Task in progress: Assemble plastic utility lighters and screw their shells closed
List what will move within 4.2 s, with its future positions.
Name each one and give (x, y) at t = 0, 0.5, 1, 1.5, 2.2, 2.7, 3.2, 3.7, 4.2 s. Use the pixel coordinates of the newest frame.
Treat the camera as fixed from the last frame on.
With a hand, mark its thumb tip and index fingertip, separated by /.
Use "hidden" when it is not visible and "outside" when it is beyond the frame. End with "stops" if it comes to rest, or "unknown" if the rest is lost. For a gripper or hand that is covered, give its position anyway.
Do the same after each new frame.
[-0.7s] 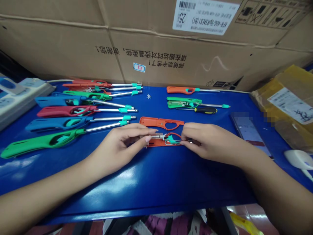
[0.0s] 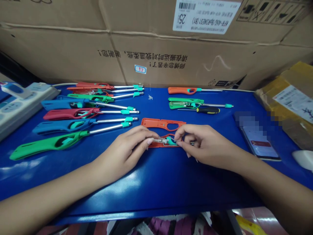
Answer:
left hand: (151, 139)/(160, 139) (152, 140)/(159, 136) (152, 140)/(159, 136) (152, 141)/(160, 137) (156, 147)/(161, 140) stops
right hand: (180, 143)/(177, 143) (173, 142)/(172, 143) (172, 141)/(172, 146) (172, 141)/(172, 146) (173, 142)/(173, 148) (173, 143)/(172, 149) stops

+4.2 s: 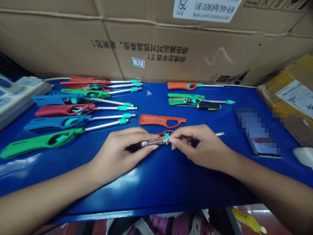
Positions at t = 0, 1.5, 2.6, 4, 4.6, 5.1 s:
left hand: (155, 147)/(160, 138) (153, 145)/(162, 138) (151, 143)/(156, 140) (151, 145)/(159, 139) (152, 151)/(166, 142) (151, 151)/(166, 142)
right hand: (172, 141)/(172, 148) (171, 139)/(171, 145) (176, 140)/(168, 133) (184, 137)/(177, 135) (184, 138)/(179, 139) (184, 138)/(178, 139)

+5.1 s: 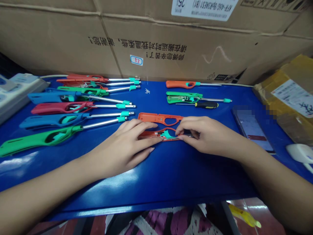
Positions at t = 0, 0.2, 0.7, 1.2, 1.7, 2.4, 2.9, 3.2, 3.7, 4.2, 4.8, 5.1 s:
left hand: (150, 148)/(165, 140) (150, 146)/(162, 136) (149, 142)/(154, 136) (150, 142)/(155, 138) (150, 142)/(156, 138) (147, 138)/(149, 135) (148, 142)/(156, 134) (150, 145)/(166, 139) (151, 145)/(168, 140) (151, 146)/(168, 140) (148, 142)/(153, 139) (147, 141)/(150, 140)
right hand: (182, 136)/(176, 137) (184, 131)/(180, 132) (188, 135)/(186, 137) (190, 135)/(191, 141) (182, 135)/(185, 139) (186, 132)/(190, 135) (181, 131)/(187, 136) (180, 135)/(186, 138) (180, 137)/(186, 138) (182, 136)/(186, 138) (183, 136)/(187, 138) (184, 130)/(184, 131)

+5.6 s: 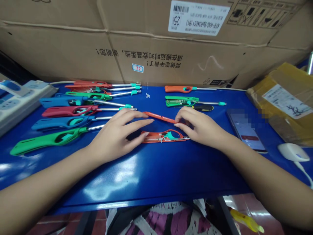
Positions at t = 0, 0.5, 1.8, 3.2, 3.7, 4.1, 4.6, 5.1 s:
orange utility lighter body with metal nozzle: (163, 137) (163, 137) (162, 139) (159, 137) (159, 133) (159, 139) (158, 132) (156, 133)
orange lighter shell half: (161, 118) (160, 134) (160, 137) (158, 135) (157, 131) (158, 137) (157, 131) (155, 131)
left hand: (146, 134)/(154, 123) (150, 141)/(152, 130) (151, 145)/(154, 134) (153, 142)/(153, 143) (155, 137)/(158, 130) (156, 147)/(161, 136) (151, 137)/(155, 131) (151, 138)/(155, 133)
right hand: (177, 125)/(177, 125) (173, 138)/(170, 129) (176, 142)/(170, 133) (171, 137)/(172, 135) (170, 139)/(162, 128) (169, 142)/(163, 135) (174, 134)/(172, 132) (173, 135)/(171, 129)

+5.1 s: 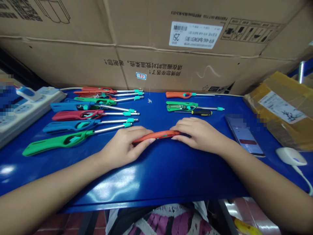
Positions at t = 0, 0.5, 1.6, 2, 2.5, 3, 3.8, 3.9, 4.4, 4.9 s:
orange utility lighter body with metal nozzle: (158, 136) (147, 127) (155, 134) (155, 135) (154, 138) (156, 133) (159, 136) (160, 136) (162, 136) (165, 139)
orange lighter shell half: (157, 134) (146, 128) (153, 134) (153, 135) (152, 138) (155, 133) hidden hidden hidden hidden
black and yellow screwdriver: (200, 112) (200, 112) (200, 112) (200, 112) (200, 112) (200, 112) (200, 112) (199, 113) (197, 115) (174, 119)
left hand: (153, 140)/(158, 136) (145, 129)/(143, 130) (155, 135)/(153, 139) (155, 138)/(153, 140) (152, 144)/(154, 139) (149, 124)/(153, 131) (152, 140)/(156, 131) (151, 140)/(156, 128) (150, 141)/(152, 134) (154, 146)/(156, 135)
right hand: (174, 138)/(172, 132) (189, 122)/(187, 123) (175, 137)/(171, 136) (177, 137)/(172, 135) (179, 138)/(174, 138) (177, 137)/(176, 138) (176, 133)/(180, 129) (183, 120)/(185, 120) (202, 117)/(197, 115) (178, 122)/(173, 119)

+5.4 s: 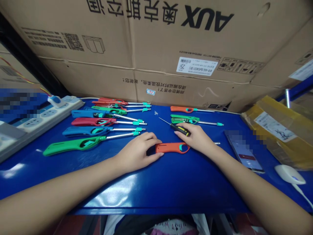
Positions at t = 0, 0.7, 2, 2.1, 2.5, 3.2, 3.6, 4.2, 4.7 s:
black and yellow screwdriver: (181, 130) (185, 123) (188, 126) (188, 126) (189, 126) (188, 126) (187, 125) (186, 125) (189, 125)
left hand: (162, 154)/(164, 145) (163, 157)/(164, 145) (161, 145)/(163, 146) (161, 144)/(163, 146) (161, 142)/(158, 143) (159, 137)/(158, 132) (159, 137)/(157, 131) (158, 136)/(157, 132) (160, 139)/(159, 133)
right hand: (177, 132)/(173, 127) (180, 125)/(179, 122) (191, 115)/(188, 123) (192, 115)/(189, 122) stops

